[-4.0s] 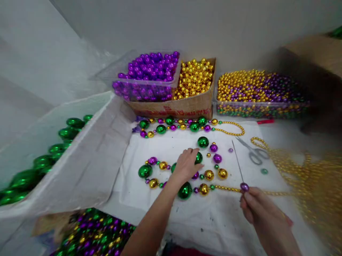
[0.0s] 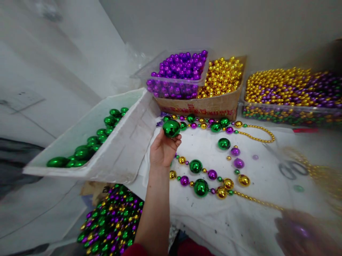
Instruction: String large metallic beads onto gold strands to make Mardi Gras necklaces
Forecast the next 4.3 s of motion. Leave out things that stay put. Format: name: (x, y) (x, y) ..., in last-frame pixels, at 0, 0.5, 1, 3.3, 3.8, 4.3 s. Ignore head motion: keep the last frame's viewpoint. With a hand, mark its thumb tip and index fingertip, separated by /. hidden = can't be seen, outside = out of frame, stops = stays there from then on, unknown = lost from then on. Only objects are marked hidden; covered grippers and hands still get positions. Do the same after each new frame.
large green bead: (172, 129) (137, 140) (203, 149) (211, 164) stops
small purple bead: hidden hidden (302, 217) (258, 165) stops
unfinished bead necklace with gold strand: (201, 188) (201, 188) (201, 188) (199, 197) (198, 198) (198, 195)
large purple bead: (212, 175) (212, 175) (212, 175) (212, 175) (209, 168) (209, 167)
small green bead: (219, 179) (219, 179) (219, 179) (219, 179) (214, 172) (216, 170)
large gold bead: (229, 184) (229, 184) (229, 184) (229, 184) (222, 177) (224, 174)
left hand: (165, 129)/(172, 126) (134, 139)/(143, 136) (198, 143)/(205, 144) (210, 180)/(209, 182) (204, 166)/(204, 167) (204, 165)/(202, 165)

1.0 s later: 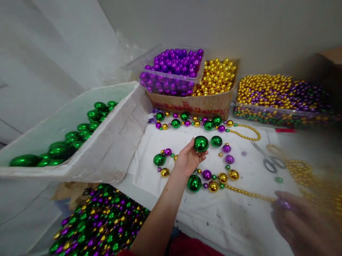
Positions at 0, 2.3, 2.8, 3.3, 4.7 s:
large green bead: (201, 144) (209, 159) stops
small purple bead: (285, 205) (248, 161) stops
unfinished bead necklace with gold strand: (194, 183) (193, 192) (193, 193) (193, 190) (194, 186)
large purple bead: (207, 175) (207, 175) (203, 164) stops
small green bead: (214, 177) (214, 177) (209, 168) stops
large gold bead: (223, 178) (223, 178) (217, 173) (217, 169) (217, 169)
left hand: (194, 139)/(201, 141) (204, 176)/(203, 178) (199, 163)/(198, 163) (199, 161)/(197, 162) (191, 158)/(188, 160)

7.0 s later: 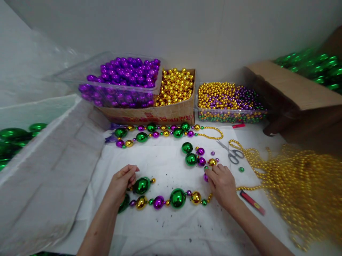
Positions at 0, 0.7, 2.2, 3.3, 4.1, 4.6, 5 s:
large purple bead: (206, 177) (218, 169) stops
left hand: (138, 167)/(137, 171) (158, 173)/(156, 179) (230, 162)/(229, 165) (218, 166)/(216, 164) (221, 174)/(220, 175) (224, 177)/(224, 175) (225, 178)/(225, 175)
right hand: (209, 173)/(205, 175) (246, 200)/(240, 201) (255, 186)/(254, 191) unknown

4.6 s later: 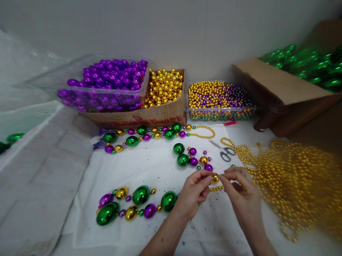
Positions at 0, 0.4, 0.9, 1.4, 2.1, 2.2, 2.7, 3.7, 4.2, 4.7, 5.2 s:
long beading needle: (218, 175) (216, 173) (215, 172) (214, 174) (214, 175) (214, 175) (215, 177) hidden hidden hidden (222, 186)
left hand: (213, 177)/(214, 176) (214, 179)/(215, 175) (213, 179)/(215, 175) (213, 181)/(215, 177) (215, 182)/(216, 177) (214, 182)/(216, 178) (212, 183)/(218, 182) (203, 183)/(211, 179) (188, 170)/(198, 166) (210, 184)/(212, 191) (220, 181)/(221, 185)
right hand: (222, 177)/(222, 180) (219, 175)/(218, 180) (218, 175)/(217, 182) (217, 176)/(218, 182) (216, 177)/(217, 181) (216, 177)/(217, 181) (217, 180)/(216, 182) (243, 178)/(245, 181) (261, 223)/(263, 235) unknown

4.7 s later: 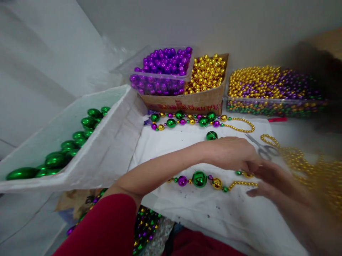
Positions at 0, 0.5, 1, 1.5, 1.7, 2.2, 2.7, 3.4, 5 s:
long beading needle: hidden (259, 176) (285, 174) (269, 176) (274, 174) (283, 177) (283, 176) (283, 175) hidden
large purple bead: (240, 161) (240, 161) (240, 161) (240, 161) (240, 161) (240, 161) (240, 161) hidden (213, 145)
left hand: (247, 169)/(248, 176) (258, 171)/(258, 174) (216, 140)/(218, 139) (243, 164)/(247, 165) (249, 174)/(255, 172) (235, 160)/(237, 156) (197, 149)/(199, 148) (239, 165)/(243, 160) (210, 144)/(213, 142)

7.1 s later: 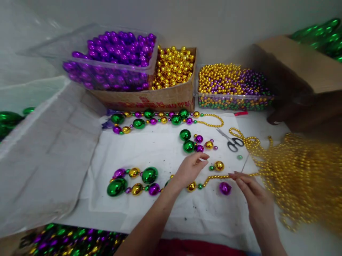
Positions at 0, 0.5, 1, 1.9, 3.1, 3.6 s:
long beading needle: (245, 162) (246, 159) (232, 163) (214, 173) (231, 163) (221, 180)
small green bead: (212, 168) (213, 168) (209, 163) (200, 153) (236, 182) (228, 193)
large gold bead: (219, 166) (219, 166) (219, 166) (219, 166) (218, 165) (200, 149)
left hand: (208, 161)/(211, 158) (214, 172)/(215, 167) (207, 161)/(209, 158) (199, 152)/(201, 150) (224, 164)/(221, 157) (205, 153)/(204, 143)
right hand: (237, 180)/(234, 179) (243, 176)/(239, 176) (236, 183)/(230, 180) (229, 202)/(224, 193) (236, 188)/(233, 190) (232, 200)/(228, 203)

